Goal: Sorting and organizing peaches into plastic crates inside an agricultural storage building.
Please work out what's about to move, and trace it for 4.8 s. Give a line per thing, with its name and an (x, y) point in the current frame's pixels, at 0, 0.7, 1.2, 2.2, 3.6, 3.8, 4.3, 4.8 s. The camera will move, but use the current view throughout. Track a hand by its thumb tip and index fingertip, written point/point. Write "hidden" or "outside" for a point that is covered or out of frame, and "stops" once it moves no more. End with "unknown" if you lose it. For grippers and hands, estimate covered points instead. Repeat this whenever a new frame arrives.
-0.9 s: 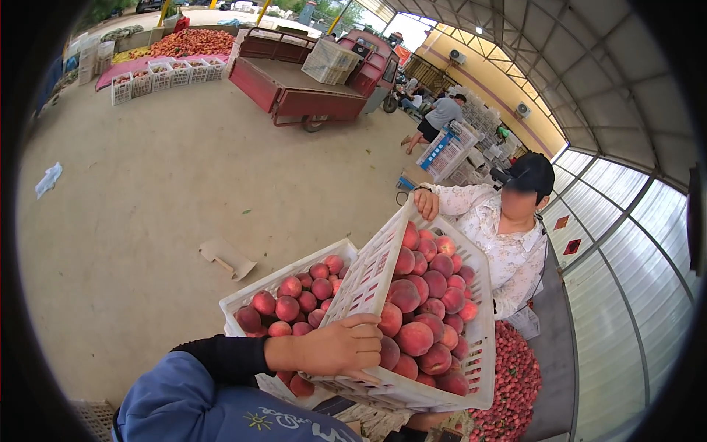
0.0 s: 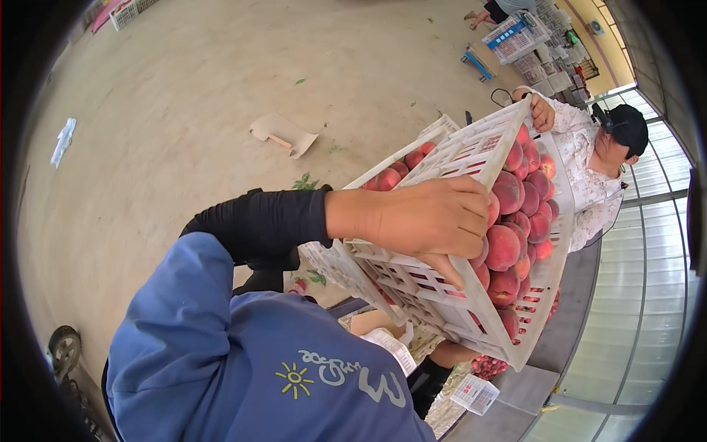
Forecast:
white plastic crate full of peaches: (475, 232) (470, 229) (473, 212) (505, 223) (506, 212) (512, 217) (506, 214) (499, 219)
left hand: (448, 282)/(448, 243) (442, 272)/(449, 236) (440, 226)/(426, 180) (488, 190)/(453, 197) (492, 260)/(529, 240) (487, 312)/(536, 282) (479, 313)/(508, 302) (488, 305)/(513, 298)
right hand: (491, 341)/(496, 326) (491, 337)/(497, 326) (479, 335)/(480, 324) (533, 368)/(519, 358) (524, 364)/(514, 356) (518, 359)/(515, 356) (530, 354)/(521, 352) (499, 352)/(517, 348)

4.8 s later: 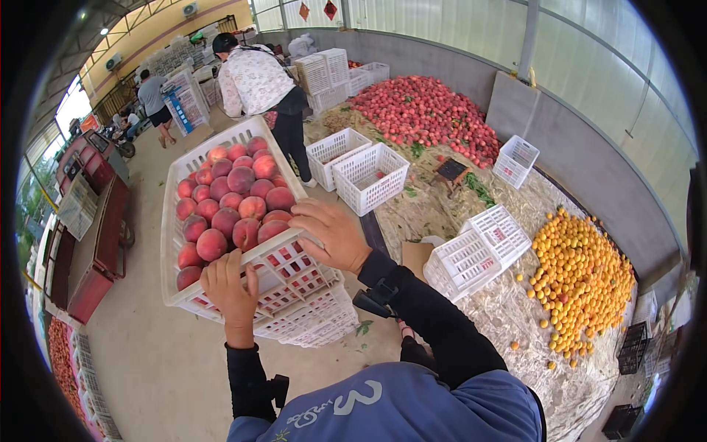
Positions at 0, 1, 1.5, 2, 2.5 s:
white plastic crate full of peaches: (237, 221) (256, 218) stops
left hand: (248, 265)/(237, 249) (193, 292)/(189, 285) (174, 310)/(180, 304) (160, 307)/(165, 301) (196, 275)/(171, 279)
right hand: (307, 240)/(302, 225) (475, 266)/(474, 277) (472, 282)/(471, 284) (478, 287)/(478, 289) (475, 265)/(475, 265)

